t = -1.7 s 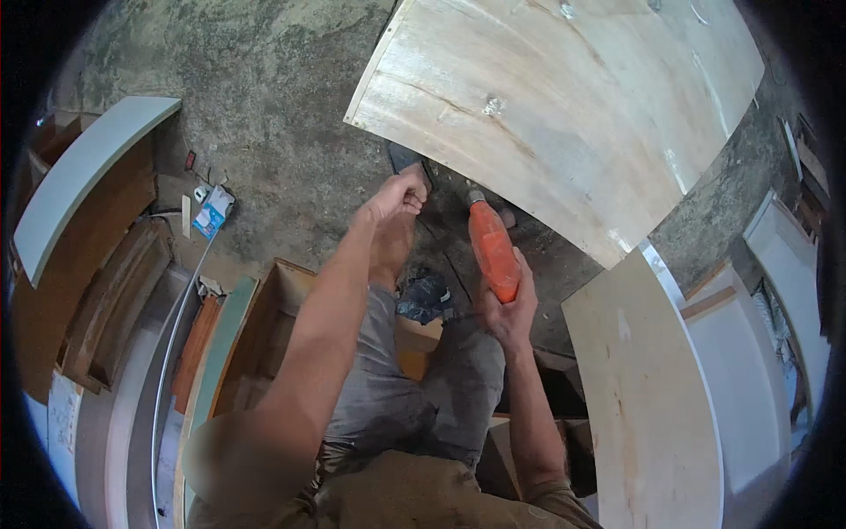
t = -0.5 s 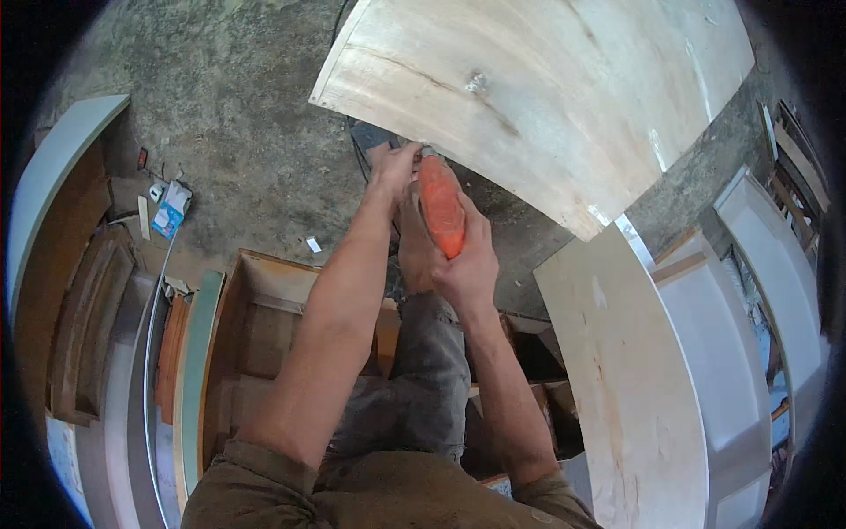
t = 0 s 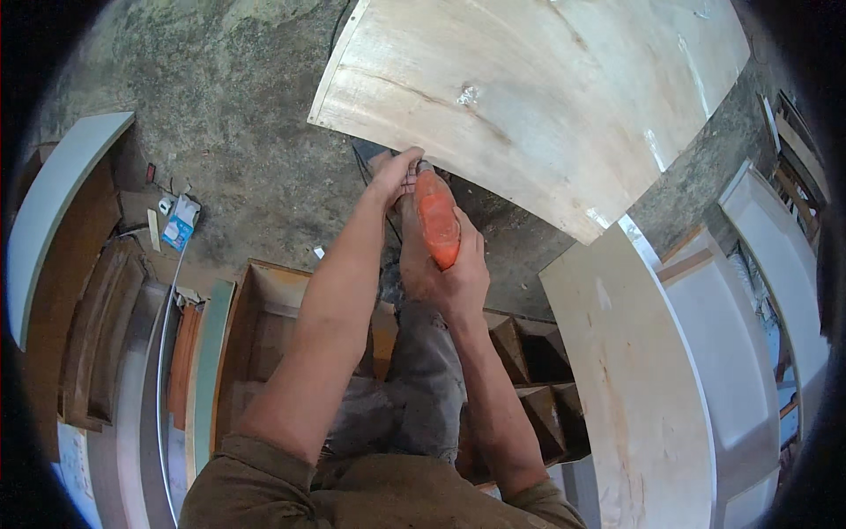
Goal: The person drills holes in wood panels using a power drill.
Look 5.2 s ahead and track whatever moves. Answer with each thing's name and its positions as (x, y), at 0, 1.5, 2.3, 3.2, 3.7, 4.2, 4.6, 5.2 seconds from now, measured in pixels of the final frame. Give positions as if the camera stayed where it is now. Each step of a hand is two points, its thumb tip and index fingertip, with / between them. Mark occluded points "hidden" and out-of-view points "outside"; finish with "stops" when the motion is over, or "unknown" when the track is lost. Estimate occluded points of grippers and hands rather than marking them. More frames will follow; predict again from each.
orange power drill: (436, 216) (522, 318) (422, 276) (312, 161) outside outside hidden hidden
left hand: (420, 148)/(420, 156) (238, 343)/(256, 345) (121, 346)/(133, 354) unknown
right hand: (432, 245)/(460, 206) (514, 322)/(532, 306) (413, 282)/(433, 259) (280, 181)/(313, 170) outside outside unknown

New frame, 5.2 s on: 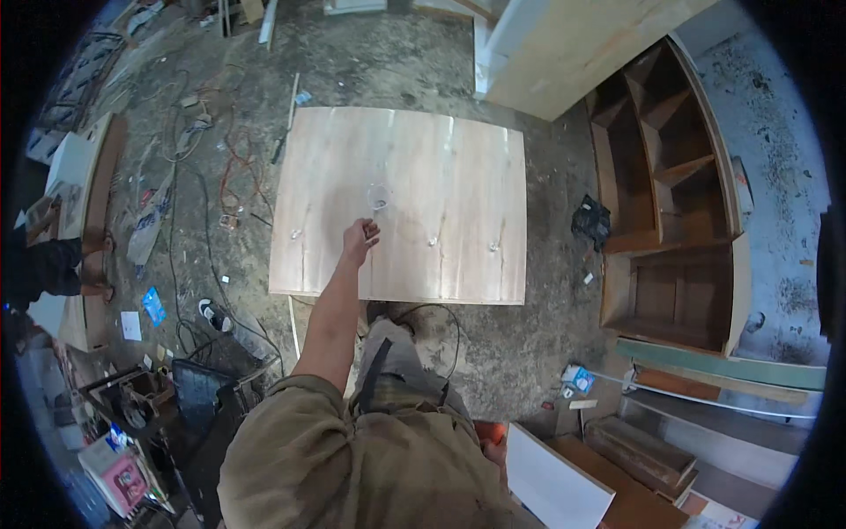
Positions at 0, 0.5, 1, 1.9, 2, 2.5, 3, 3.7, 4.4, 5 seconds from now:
orange power drill: (490, 434) (447, 428) (436, 432) (336, 482) (324, 486) (268, 504) outside outside outside outside
clear plastic cup: (378, 196) (378, 196) (378, 214) (182, 431) (171, 446) (157, 465) (143, 358) (439, 453) (573, 514) outside
left hand: (364, 215)/(373, 220) (365, 190)/(372, 193) (376, 219)/(377, 222) (177, 437)/(182, 435) (165, 450)/(171, 448) (159, 476)/(162, 472) (143, 358)/(144, 356) (436, 446)/(431, 444) (575, 511)/(569, 508) outside
right hand: (482, 431)/(489, 421) (443, 486)/(450, 480) (448, 481)/(457, 473) (437, 418)/(436, 408) (424, 411)/(422, 402) (363, 438)/(360, 431) (368, 471)/(386, 461) (439, 512)/(439, 512) (404, 511)/(398, 510) outside

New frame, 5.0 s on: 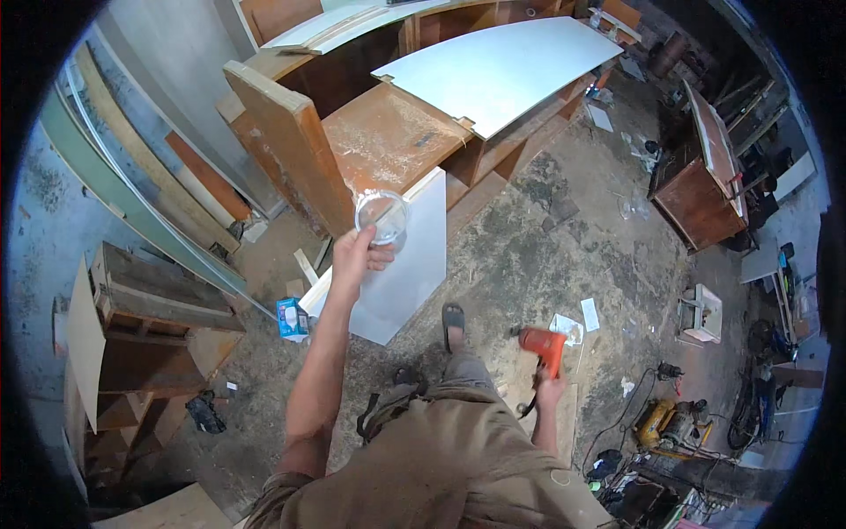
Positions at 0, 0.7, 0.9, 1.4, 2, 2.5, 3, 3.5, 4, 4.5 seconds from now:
orange power drill: (543, 344) (510, 57) (489, 47) (447, 54) (358, 217) outside hidden hidden hidden hidden
clear plastic cup: (382, 218) (371, 131) (375, 129) (377, 133) (377, 133) (377, 133) hidden hidden hidden hidden
left hand: (370, 221)/(382, 232) (364, 137)/(376, 150) (355, 129)/(363, 147) (385, 139)/(357, 145) (490, 333)/(482, 376) outside outside outside (362, 511)/(364, 507) (345, 502)/(349, 498)
right hand: (543, 364)/(545, 359) (485, 138)/(482, 134) (455, 132)/(452, 130) (431, 134)/(432, 130) (437, 149)/(439, 123) (379, 321)/(359, 309) (347, 353)/(340, 345) (237, 397)/(236, 394) (257, 466)/(256, 461) (301, 496)/(298, 488)

